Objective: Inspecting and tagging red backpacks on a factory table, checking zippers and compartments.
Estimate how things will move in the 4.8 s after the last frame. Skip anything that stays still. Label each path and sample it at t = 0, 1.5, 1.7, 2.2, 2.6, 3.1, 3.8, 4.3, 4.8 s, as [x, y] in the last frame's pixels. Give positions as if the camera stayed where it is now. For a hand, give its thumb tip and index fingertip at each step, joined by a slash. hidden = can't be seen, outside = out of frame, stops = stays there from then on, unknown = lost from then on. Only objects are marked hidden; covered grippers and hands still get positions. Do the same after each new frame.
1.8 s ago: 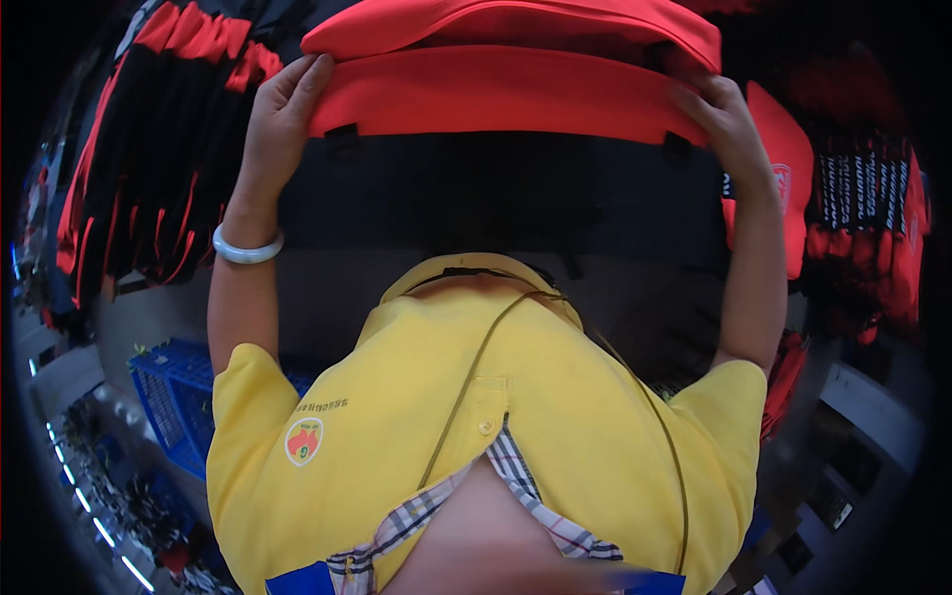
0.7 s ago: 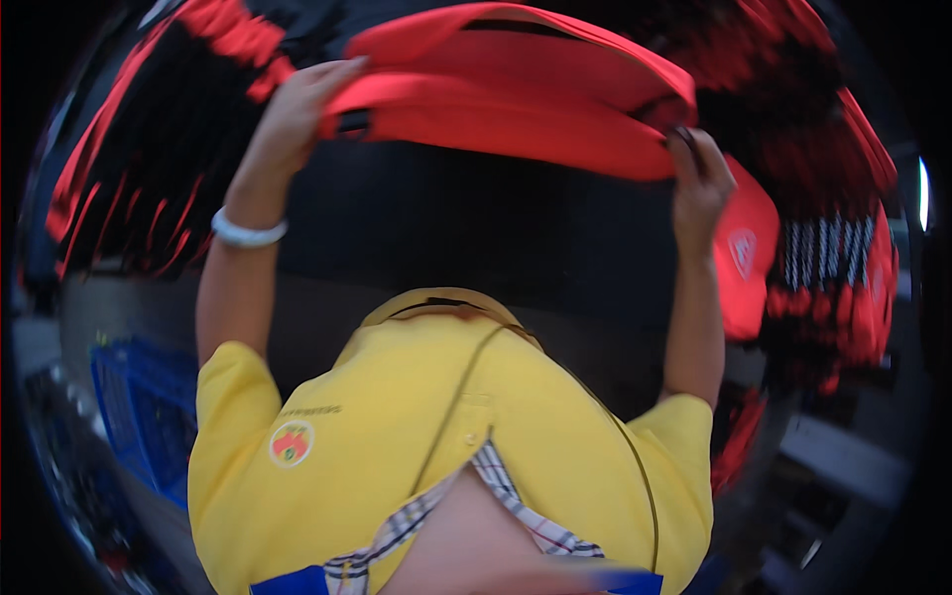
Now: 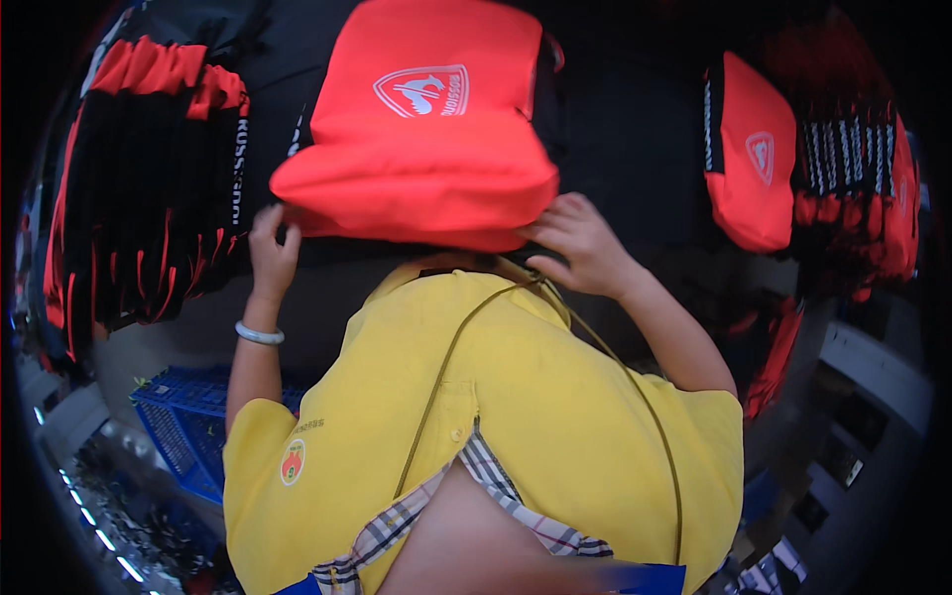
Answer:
red and black backpack: [424, 131] [427, 184] [444, 152] [318, 152] [316, 174] [347, 222] [340, 229] [273, 282] [251, 202]
left hand: [288, 219]/[293, 206] [504, 120]/[483, 122] [430, 139]/[409, 152] [281, 261]/[271, 278] [296, 202]/[251, 195] [261, 141]/[212, 140] [268, 209]/[312, 202] [355, 297]/[345, 280] [136, 266]/[137, 275]
right hand: [540, 247]/[534, 226] [506, 240]/[510, 236] [496, 205]/[490, 202] [353, 255]/[336, 249] [399, 152]/[407, 144] [424, 182]/[398, 216] [467, 217]/[449, 195] [360, 267]/[308, 193] outside

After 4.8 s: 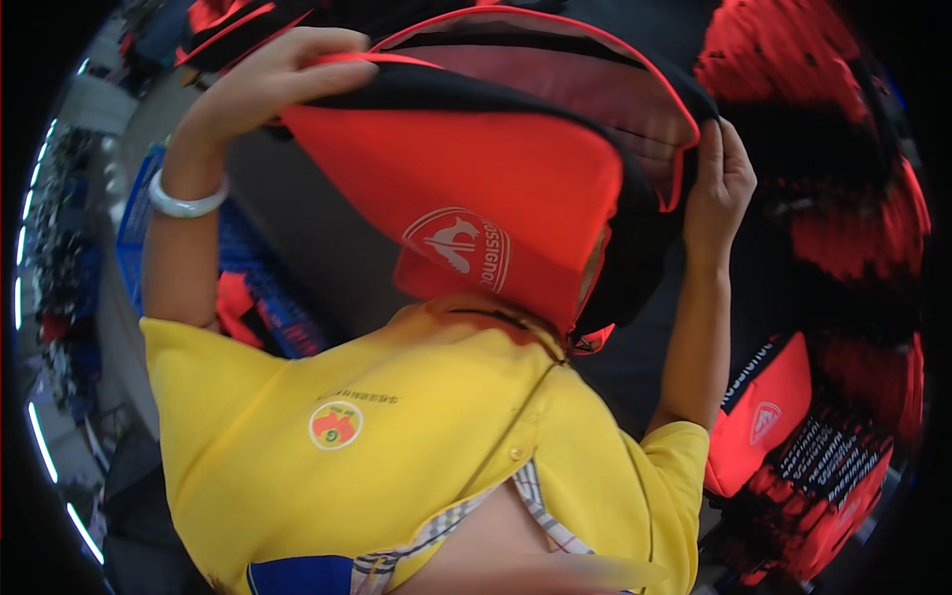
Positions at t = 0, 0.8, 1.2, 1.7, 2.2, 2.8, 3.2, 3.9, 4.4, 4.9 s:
red and black backpack: [506, 164] [544, 208] [568, 239] [567, 225] [555, 247] [538, 256] [546, 250] [583, 285] [584, 278] [579, 275]
left hand: [373, 83]/[351, 87] [696, 132]/[668, 130] [633, 186]/[613, 205] [500, 137]/[502, 120] [467, 240]/[474, 225] [466, 235]/[472, 207] [495, 187]/[518, 142] [510, 279]/[550, 215] [509, 283]/[548, 218] [517, 280]/[561, 218]
right hand: [702, 124]/[687, 118] [780, 195]/[778, 181] [748, 223]/[752, 252] [577, 322]/[588, 311] [558, 334]/[557, 317] [548, 344]/[543, 323] [565, 333]/[560, 325] [550, 300]/[559, 279] [533, 312]/[547, 306] [532, 310]/[553, 313]

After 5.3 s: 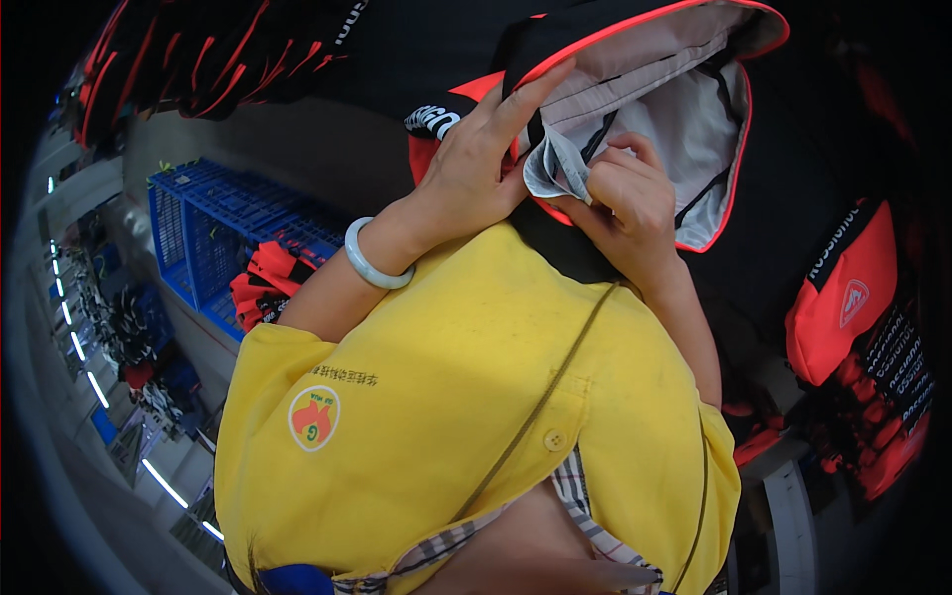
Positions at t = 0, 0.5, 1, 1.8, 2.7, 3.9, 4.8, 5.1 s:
red and black backpack: [613, 134] [622, 100] hidden [773, 127] [719, 124] [680, 14] outside [765, 68]
left hand: [536, 157]/[570, 66] [546, 61]/outside unknown
right hand: [555, 193]/[598, 199] [711, 129]/[739, 117] unknown

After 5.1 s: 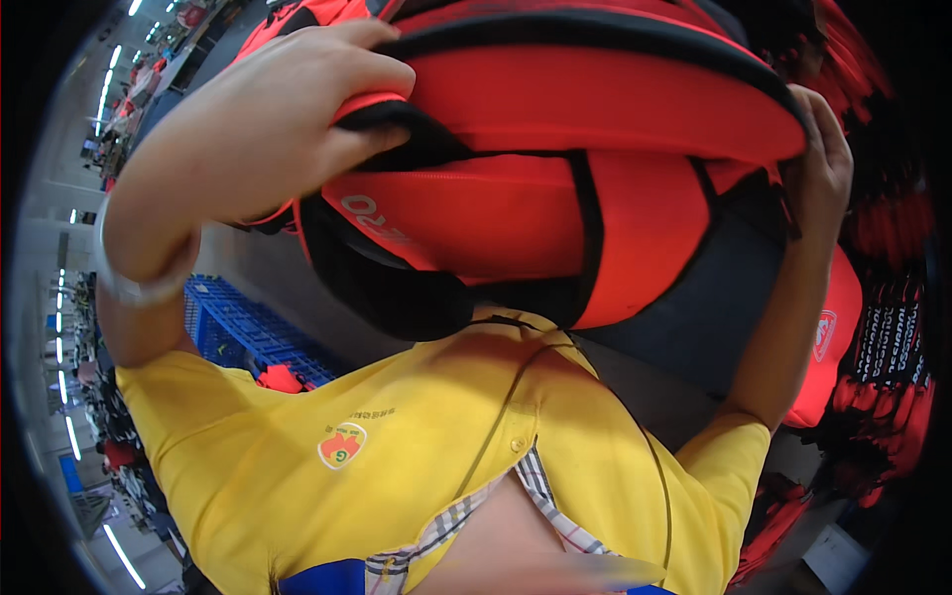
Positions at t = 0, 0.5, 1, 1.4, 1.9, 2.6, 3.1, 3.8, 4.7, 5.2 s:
red and black backpack: [543, 171] [489, 195] [480, 180] [463, 201] [477, 221] [475, 254] [460, 242] [443, 220] [469, 156] [480, 209]
left hand: [375, 134]/[380, 105] [415, 160]/[403, 143] [423, 67]/[428, 54] [396, 139]/[400, 122] [388, 192]/[391, 186] [398, 239]/[393, 234] [387, 247]/[411, 235] [392, 205]/[415, 198] [283, 33]/[296, 12] [440, 161]/[443, 110]
right hand: [788, 99]/[774, 84] [481, 224]/[467, 204] [388, 251]/[361, 202] [463, 243]/[450, 231] [467, 323]/[436, 287] [470, 291]/[483, 272] [531, 257]/[529, 250] [510, 286]/[497, 248] [460, 160]/[413, 149] [506, 314]/[460, 283]

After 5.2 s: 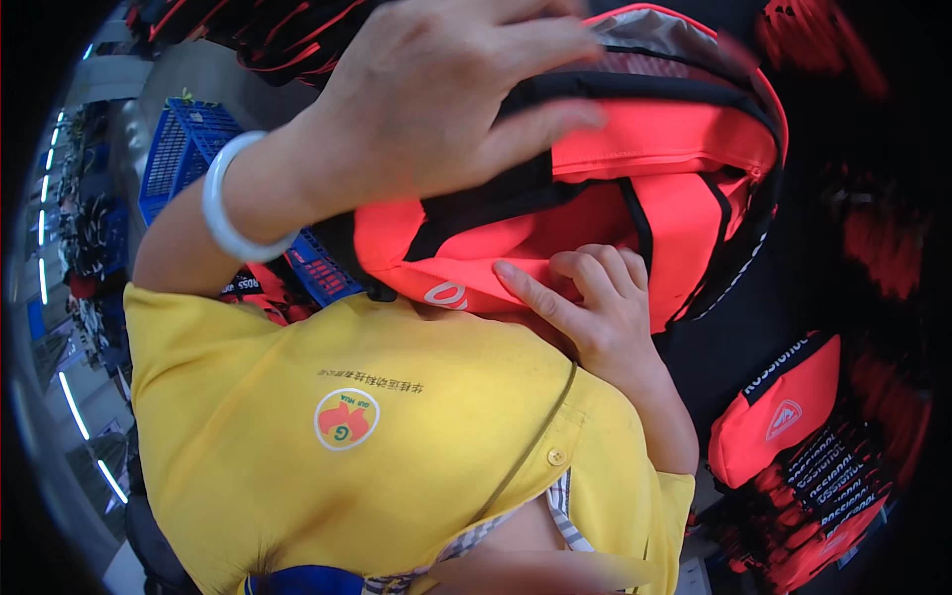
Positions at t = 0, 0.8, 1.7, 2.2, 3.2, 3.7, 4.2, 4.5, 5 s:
red and black backpack: [580, 193] [551, 205] [549, 213] [535, 204] [558, 207] [576, 206] [715, 260] [632, 236] [597, 243]
left hand: [556, 94]/[602, 29] [493, 136]/[505, 69] [484, 310]/[479, 272] [480, 306]/[480, 269] [494, 300]/[527, 261] [525, 290]/[542, 247] [631, 332]/[693, 347] [615, 252]/[655, 259] [583, 257]/[620, 255]
right hand: [542, 320]/[505, 266] [527, 325]/[505, 271] [521, 254]/[527, 247] [562, 262]/[569, 245] [645, 287]/[654, 290] [642, 351]/[700, 323] [886, 155]/[903, 187] [775, 173]/[792, 161] [644, 303]/[655, 281]

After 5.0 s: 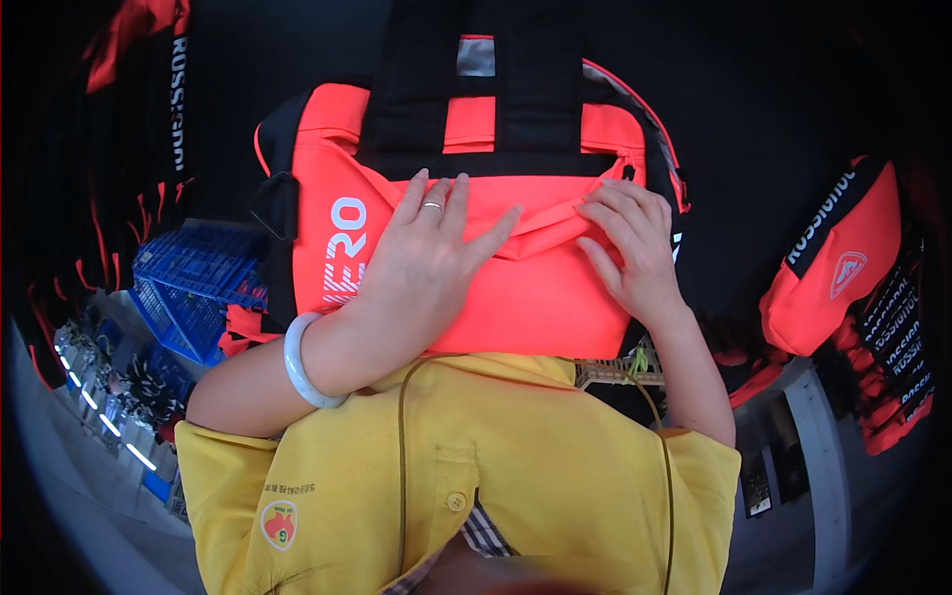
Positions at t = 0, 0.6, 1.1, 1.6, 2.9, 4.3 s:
red and black backpack: [469, 208] [468, 214] [467, 220] [477, 225] [503, 242] [594, 274]
left hand: [455, 246]/[510, 206] [455, 250]/[500, 206] [455, 246]/[511, 202] [464, 241]/[508, 198] [529, 61]/[510, 17] unknown
right hand: [585, 243]/[588, 209] [579, 214]/[585, 194] [575, 189]/[580, 178] [576, 179]/[575, 177] [651, 223]/[667, 182] unknown

